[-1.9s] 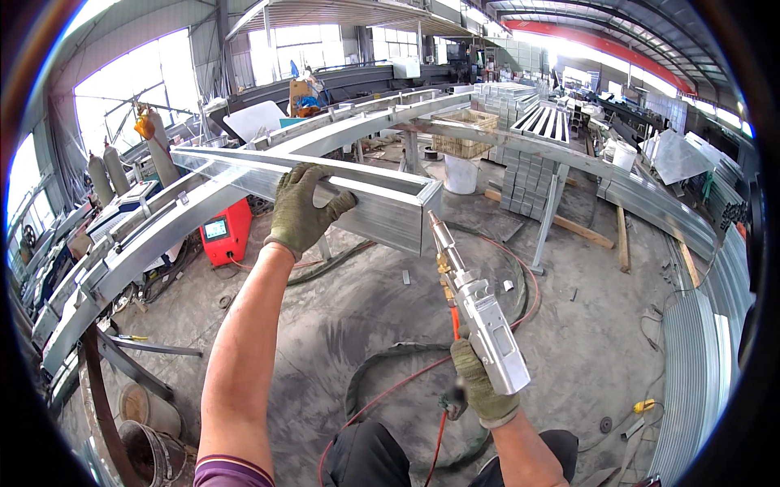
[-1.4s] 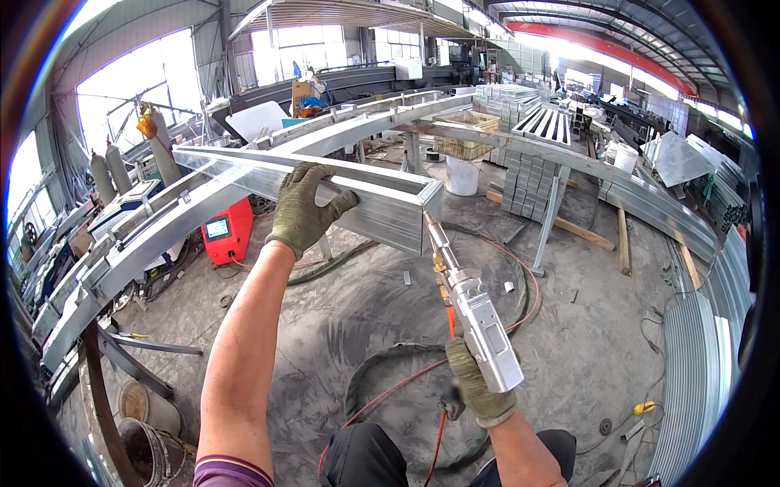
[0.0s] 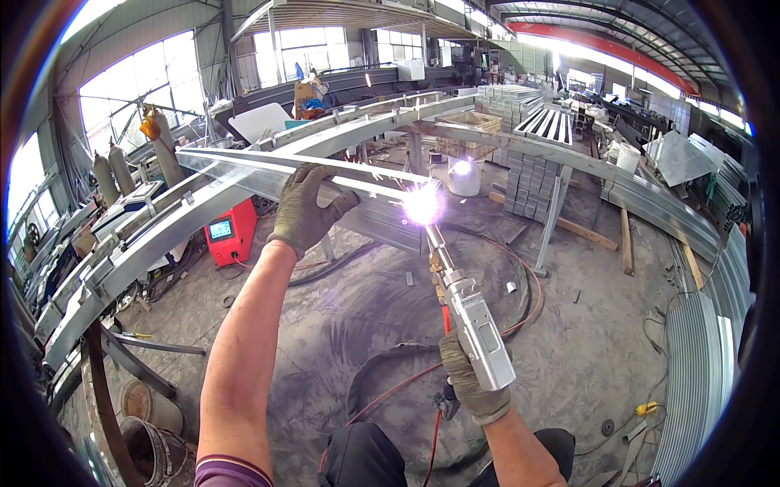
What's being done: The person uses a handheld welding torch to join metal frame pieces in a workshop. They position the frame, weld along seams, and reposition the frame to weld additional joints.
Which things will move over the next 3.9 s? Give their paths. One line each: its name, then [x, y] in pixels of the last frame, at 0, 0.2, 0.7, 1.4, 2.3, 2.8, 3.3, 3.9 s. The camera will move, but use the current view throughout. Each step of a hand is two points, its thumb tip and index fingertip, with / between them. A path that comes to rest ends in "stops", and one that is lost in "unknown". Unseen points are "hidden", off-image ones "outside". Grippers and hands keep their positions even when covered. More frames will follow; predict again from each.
silver handheld welding torch: [474, 323] [474, 324] [473, 325] [473, 327] [474, 332] [473, 334] stops
right hand: [451, 348]/[452, 337] [450, 349]/[450, 339] [444, 357]/[449, 339] [450, 356]/[449, 338] [464, 358]/[461, 338] [470, 356]/[460, 340] [457, 360]/[457, 342] [451, 365]/[453, 348]

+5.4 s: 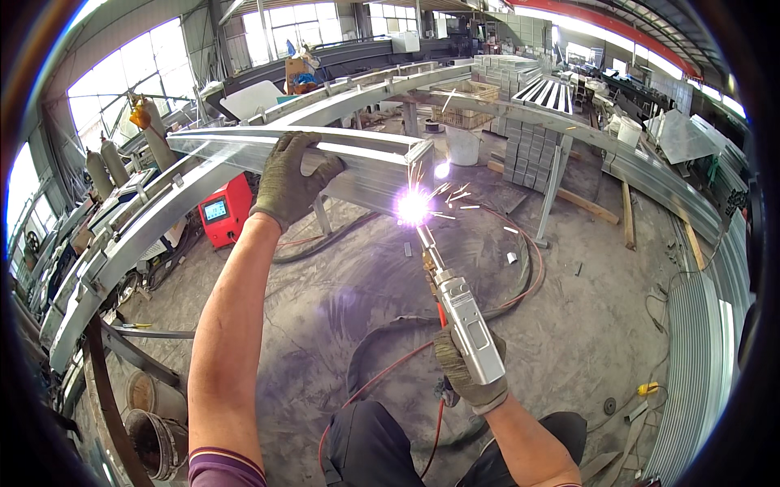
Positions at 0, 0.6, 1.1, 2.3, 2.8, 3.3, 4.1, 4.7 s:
left hand: [339, 165]/[316, 138] [335, 166]/[316, 139] [334, 164]/[316, 138] [333, 164]/[314, 140] [325, 165]/[312, 139] stops
right hand: [471, 338]/[448, 328] [439, 347]/[444, 333] [436, 352]/[443, 334] [433, 353]/[439, 335] [441, 352]/[445, 338] [449, 353]/[452, 339] [444, 352]/[446, 336] [439, 353]/[442, 337]

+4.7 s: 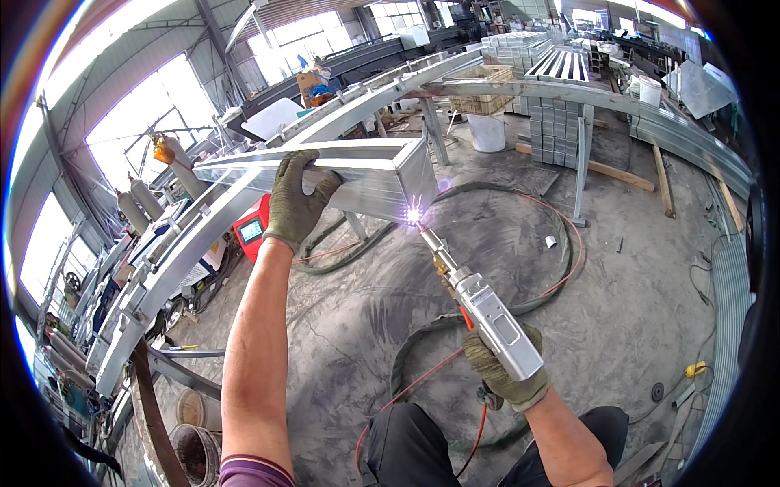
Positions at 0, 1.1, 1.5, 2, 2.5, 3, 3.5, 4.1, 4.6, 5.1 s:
left hand: [333, 179]/[317, 155] [334, 178]/[318, 154] [333, 177]/[317, 154] [327, 179]/[311, 156] [331, 178]/[315, 155] [331, 178]/[313, 155] [322, 181]/[310, 155] [314, 170]/[313, 157] stops
right hand: [466, 355]/[467, 338] [467, 354]/[469, 339] [470, 359]/[472, 341] [477, 350]/[474, 337] [470, 352]/[468, 337] [469, 352]/[469, 334] [472, 345]/[473, 333] [483, 364]/[473, 340] [471, 350]/[471, 336] [473, 353]/[468, 339]

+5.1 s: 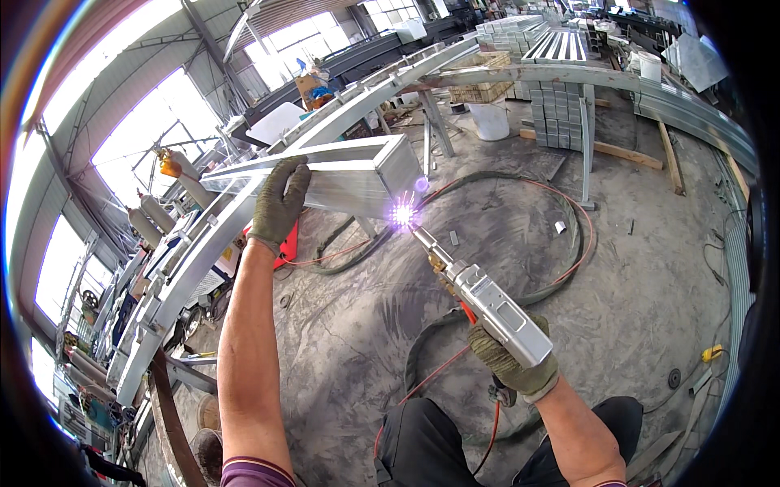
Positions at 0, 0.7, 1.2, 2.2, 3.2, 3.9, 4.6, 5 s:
left hand: [304, 173]/[305, 163] [306, 175]/[304, 164] [307, 174]/[305, 164] [292, 184]/[292, 173] stops
right hand: [476, 347]/[469, 334] [474, 348]/[470, 333] [470, 348]/[471, 331] [484, 363]/[474, 342] [484, 359]/[475, 337] [478, 362]/[470, 338] [491, 349]/[479, 335] [508, 349]/[485, 329]

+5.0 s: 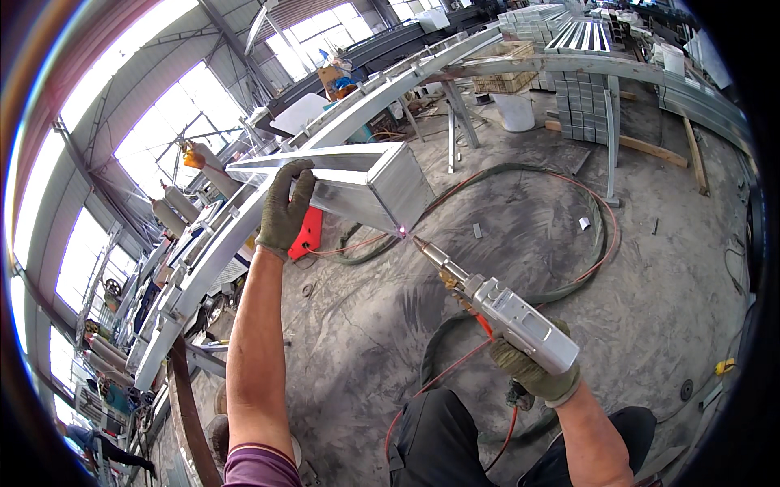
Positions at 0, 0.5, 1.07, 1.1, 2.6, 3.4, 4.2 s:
right hand: [520, 351]/[499, 329] [501, 362]/[487, 335] [491, 363]/[482, 338] [491, 362]/[483, 338] [512, 357]/[500, 327] [500, 361]/[487, 331] [501, 361]/[494, 333]

